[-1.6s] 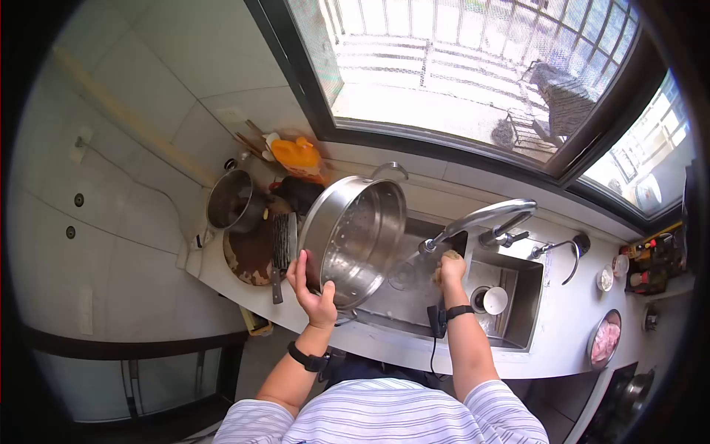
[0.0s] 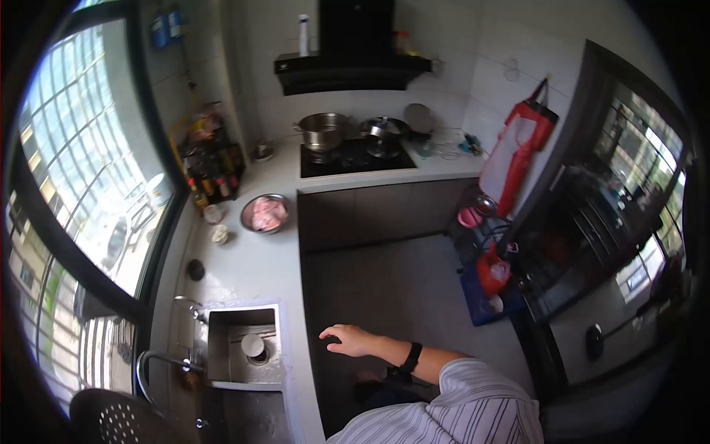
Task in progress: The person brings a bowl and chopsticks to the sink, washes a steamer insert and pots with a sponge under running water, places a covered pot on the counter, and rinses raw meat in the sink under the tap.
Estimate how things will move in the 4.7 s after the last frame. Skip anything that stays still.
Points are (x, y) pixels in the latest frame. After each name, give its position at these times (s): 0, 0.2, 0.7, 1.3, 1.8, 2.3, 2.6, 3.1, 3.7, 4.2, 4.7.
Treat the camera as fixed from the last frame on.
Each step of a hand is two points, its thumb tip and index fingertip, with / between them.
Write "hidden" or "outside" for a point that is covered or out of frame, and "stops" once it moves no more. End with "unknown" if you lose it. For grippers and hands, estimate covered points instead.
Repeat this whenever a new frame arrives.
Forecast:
perforated steel steamer insert: hidden (205, 335) (455, 232) (457, 208) (484, 195) (488, 198) (488, 196) hidden hidden hidden hidden
large two-handled steel pot: (322, 131) (322, 131) (322, 131) (322, 131) (322, 131) (322, 131) (322, 131) (322, 131) (321, 132) (319, 128) (321, 162)

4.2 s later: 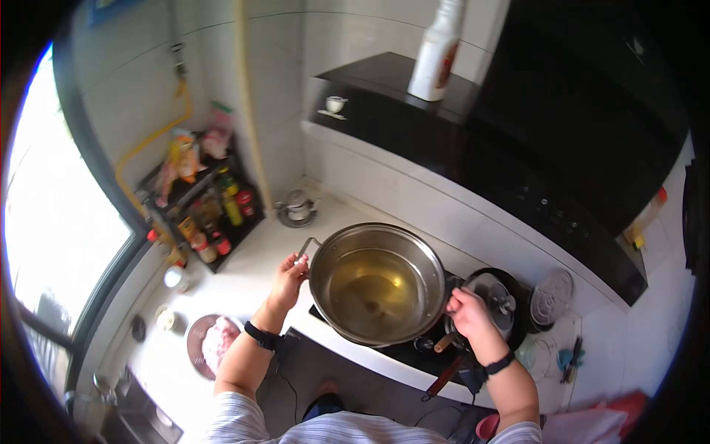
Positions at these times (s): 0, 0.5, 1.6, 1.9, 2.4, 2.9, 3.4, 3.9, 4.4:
large two-handled steel pot: (377, 284) (277, 430) hidden hidden hidden hidden hidden hidden hidden
left hand: (305, 258)/(306, 259) outside unknown
right hand: (454, 289)/(459, 295) (365, 398)/(372, 407) outside outside (115, 439)/(116, 440) outside/(153, 441) outside/(151, 443) outside outside

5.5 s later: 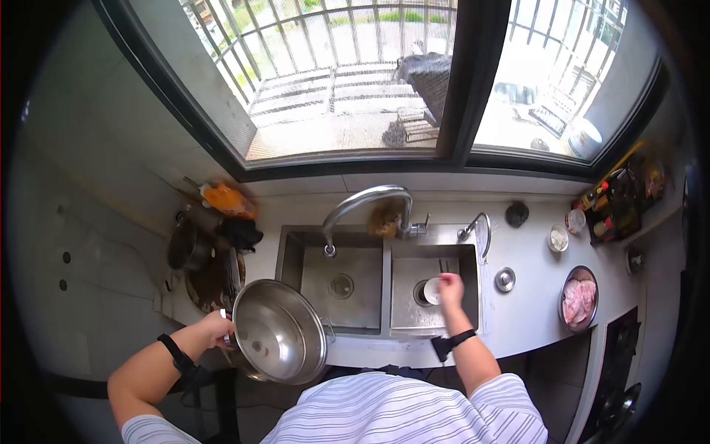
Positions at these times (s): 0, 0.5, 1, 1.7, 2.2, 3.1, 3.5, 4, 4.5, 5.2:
large two-handled steel pot: (278, 332) (293, 288) (311, 273) (319, 281) (320, 285) (313, 286) (322, 286) (322, 287) (312, 285) (310, 290)
brown dish sponge: (385, 220) (385, 220) (385, 220) (385, 220) (385, 220) (361, 248) (315, 282) (328, 271) (290, 308) (329, 276)
tall curved chrome faucet spout: (366, 196) (366, 196) (368, 205) (359, 208) (372, 221) stops
left hand: (234, 332)/(240, 323) (253, 314)/(251, 300) (296, 326)/(291, 315) (299, 329)/(297, 311) (299, 335)/(298, 317) (303, 335)/(298, 320) (305, 335)/(302, 318) (300, 336)/(300, 317) (295, 338)/(293, 321) (285, 326)/(283, 306)
right hand: (440, 283)/(441, 275) (422, 237)/(424, 224) (327, 259)/(329, 239) (315, 245)/(313, 246) (313, 263)/(313, 260) (362, 261)/(360, 257) (323, 304)/(320, 281) (329, 272)/(336, 266) (292, 320)/(286, 312) (336, 283)/(327, 273)

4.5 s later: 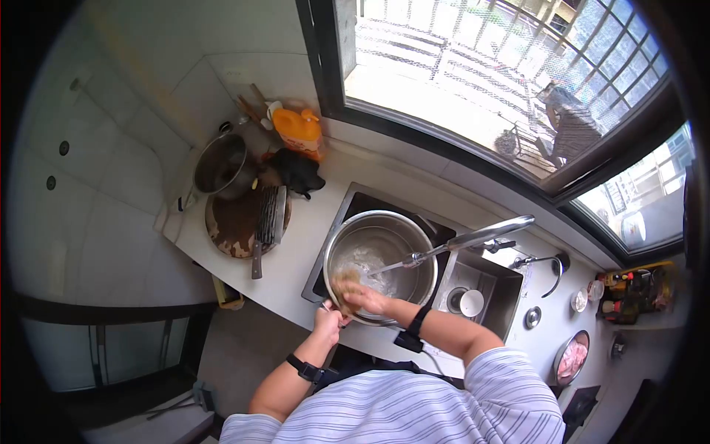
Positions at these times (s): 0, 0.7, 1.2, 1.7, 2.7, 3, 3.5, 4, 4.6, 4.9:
brown dish sponge: (347, 285) (388, 255) (367, 310) (408, 249) (335, 256) (373, 214) (390, 278) (337, 257) (390, 245) (361, 297)
left hand: (343, 320)/(344, 299) (339, 306)/(341, 281) (342, 308)/(343, 284) (336, 303)/(337, 279) (340, 315)/(341, 292) (342, 316)/(345, 292) (346, 316)/(346, 288) (338, 319)/(340, 294) (339, 315)/(339, 288) (344, 312)/(339, 287)
right hand: (348, 300)/(341, 287) (395, 267)/(388, 253) (378, 315)/(365, 305) (404, 273)/(401, 264) (335, 258)/(342, 245) (362, 220)/(382, 219) (381, 275)/(390, 266) (338, 256)/(346, 244) (393, 255)/(390, 246) (361, 300)/(356, 292)

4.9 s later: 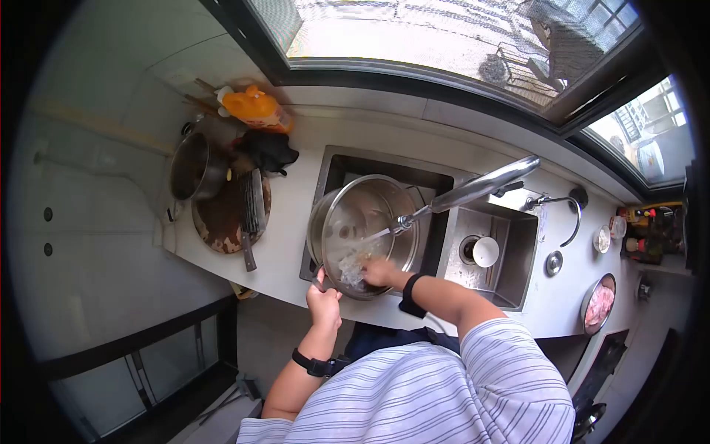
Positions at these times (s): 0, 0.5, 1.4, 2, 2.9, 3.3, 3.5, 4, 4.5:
brown dish sponge: (359, 269) (351, 245) (334, 198) (401, 233) (358, 264) (373, 228) (377, 228) (435, 162) (444, 147)
left hand: (337, 293)/(329, 267) (338, 292)/(331, 265) (327, 299)/(320, 271) (328, 298)/(325, 267) (333, 282)/(330, 253) (336, 287)/(331, 257) (335, 286)/(330, 256) (329, 281)/(325, 273) (299, 243)/(298, 233)
right hand: (360, 272)/(354, 263) (402, 240)/(397, 231) (335, 190)/(349, 185) (390, 244)/(387, 238) (356, 258)/(354, 256) (370, 221)/(367, 221) (374, 220)/(377, 224) (453, 160)/(436, 168) (412, 225)/(409, 218)

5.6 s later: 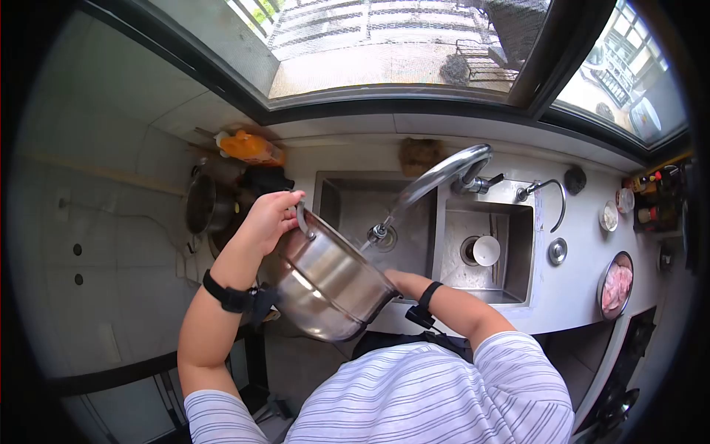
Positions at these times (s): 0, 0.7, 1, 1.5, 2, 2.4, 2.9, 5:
large two-handled steel pot: (327, 277) (367, 240) (380, 237) (386, 246) (359, 262) (325, 254) (332, 262) (538, 411)
left hand: (297, 194)/(305, 195) (312, 273)/(308, 266) (331, 264)/(330, 256) (337, 252)/(339, 242) (288, 231)/(293, 230) (308, 187)/(312, 184) (345, 170)/(345, 170) (442, 442)/(463, 425)
right hand: (376, 284)/(370, 286) (433, 209)/(429, 198) (441, 215)/(436, 198) (440, 228)/(440, 211) (432, 248)/(429, 239) (382, 261)/(374, 258) (358, 276)/(355, 283) outside

